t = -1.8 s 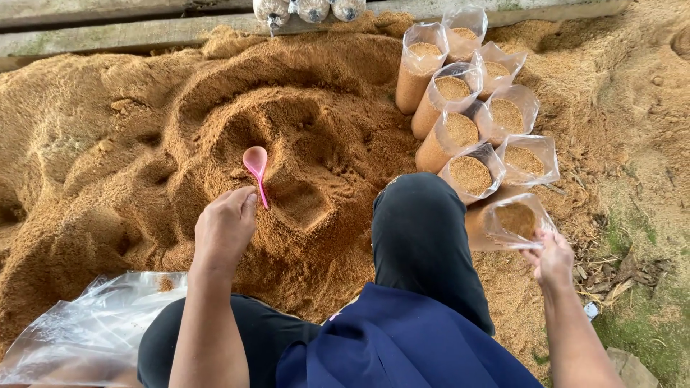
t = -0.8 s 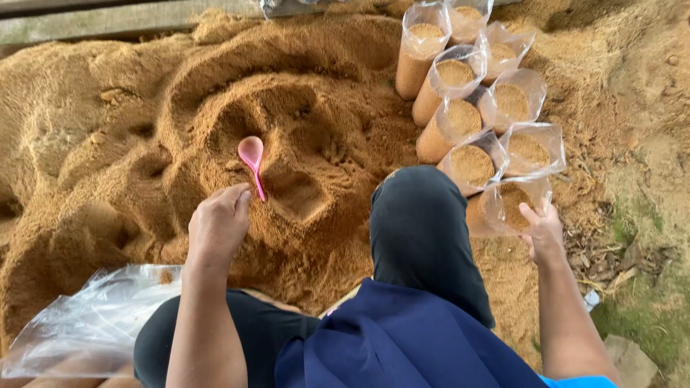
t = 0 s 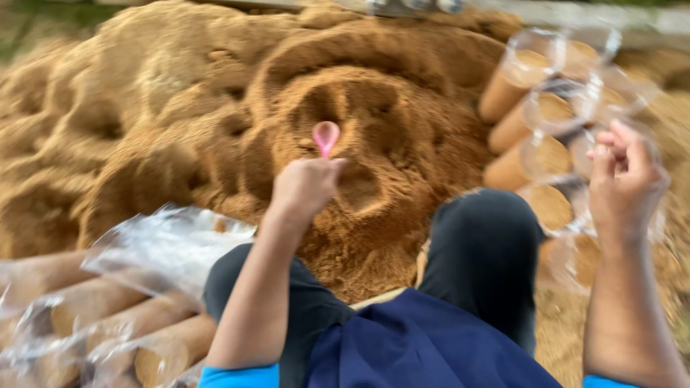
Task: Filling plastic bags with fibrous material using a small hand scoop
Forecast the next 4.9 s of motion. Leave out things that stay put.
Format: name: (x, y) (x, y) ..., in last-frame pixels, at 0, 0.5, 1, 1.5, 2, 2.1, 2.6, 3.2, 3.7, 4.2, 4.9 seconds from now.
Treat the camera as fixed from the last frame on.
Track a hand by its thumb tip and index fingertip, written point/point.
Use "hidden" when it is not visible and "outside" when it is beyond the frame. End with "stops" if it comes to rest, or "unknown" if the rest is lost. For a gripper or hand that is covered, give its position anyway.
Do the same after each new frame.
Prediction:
pink plastic scoop: (326, 140) (326, 140) (310, 131) (316, 136) (384, 60) (405, 54) (622, 250) (580, 257) (575, 251) (571, 248) (578, 248)
left hand: (339, 163)/(335, 184) (341, 228)/(330, 221) (356, 221)/(345, 223) (363, 213)/(353, 218) (371, 201)/(352, 212) (377, 190)/(362, 201) (373, 186)/(360, 194) (359, 186)/(356, 181) (361, 182)/(356, 184) (358, 184)/(348, 191) (357, 185)/(353, 176)
right hand: (606, 149)/(613, 127) (321, 102)/(318, 104) (305, 143)/(304, 139) (319, 142)/(318, 147) (406, 78)/(405, 75) (423, 69)/(418, 67) (653, 284)/(642, 279) (602, 275)/(595, 285) (595, 273)/(595, 280) (592, 267)/(583, 273) (596, 272)/(586, 273)

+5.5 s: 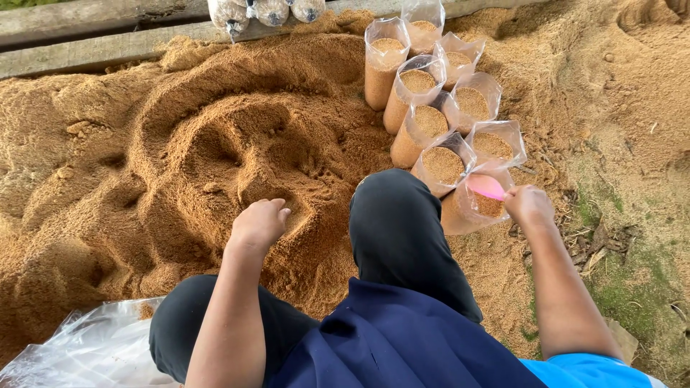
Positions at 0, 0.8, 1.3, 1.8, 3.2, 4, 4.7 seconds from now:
pink plastic scoop: (491, 189) (491, 190) (503, 200) (490, 196) (488, 139) (285, 156) (285, 156)
left hand: (286, 214)/(282, 206) (285, 213)/(281, 206) (287, 215)/(282, 207) (284, 216)/(280, 209) (285, 213)/(283, 221) (134, 257)/(159, 262) (176, 356)/(136, 356)
right hand: (507, 198)/(506, 204) (510, 200)/(504, 203) (518, 214)/(513, 214) (499, 213)/(503, 219) (511, 161)/(505, 152) (338, 186)/(354, 182) (356, 196)/(345, 180)

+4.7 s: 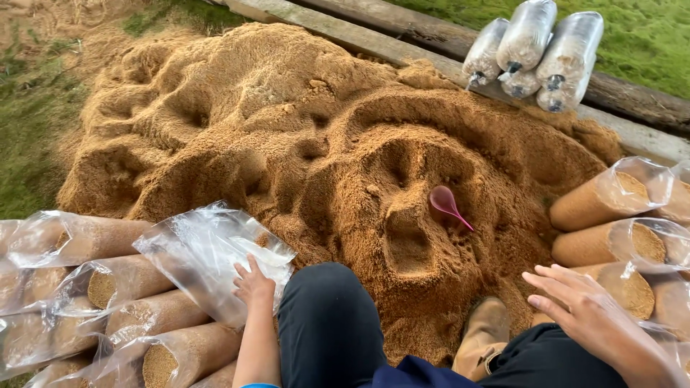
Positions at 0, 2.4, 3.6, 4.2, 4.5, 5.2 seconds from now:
empty clear plastic bag: (210, 259) (240, 222) (615, 215) (568, 191) (529, 174) (475, 179)
left hand: (268, 278)/(248, 254) (198, 201)/(198, 192) (486, 177)/(492, 174) (444, 230)/(444, 218) (471, 154)/(451, 152) (438, 173)/(438, 170)
right hand: (533, 303)/(528, 277) (535, 299)/(528, 292) (505, 188)/(478, 216) (537, 178)/(532, 175) (494, 182)/(498, 166) (459, 215)/(457, 179)

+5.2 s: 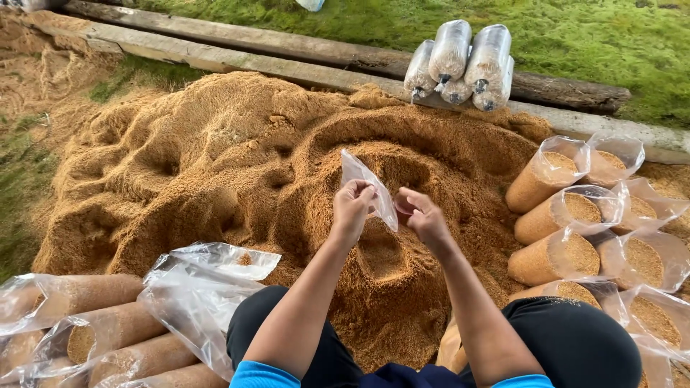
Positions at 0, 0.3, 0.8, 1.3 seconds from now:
empty clear plastic bag: (370, 189) (379, 195) (369, 210) (362, 217)
left hand: (373, 187)/(375, 185) (394, 203)/(391, 202) (387, 218)/(378, 211) (366, 216)/(365, 207)
right hand: (403, 223)/(393, 190) (399, 200)/(396, 193) (403, 207)/(401, 201) (411, 216)/(410, 207)

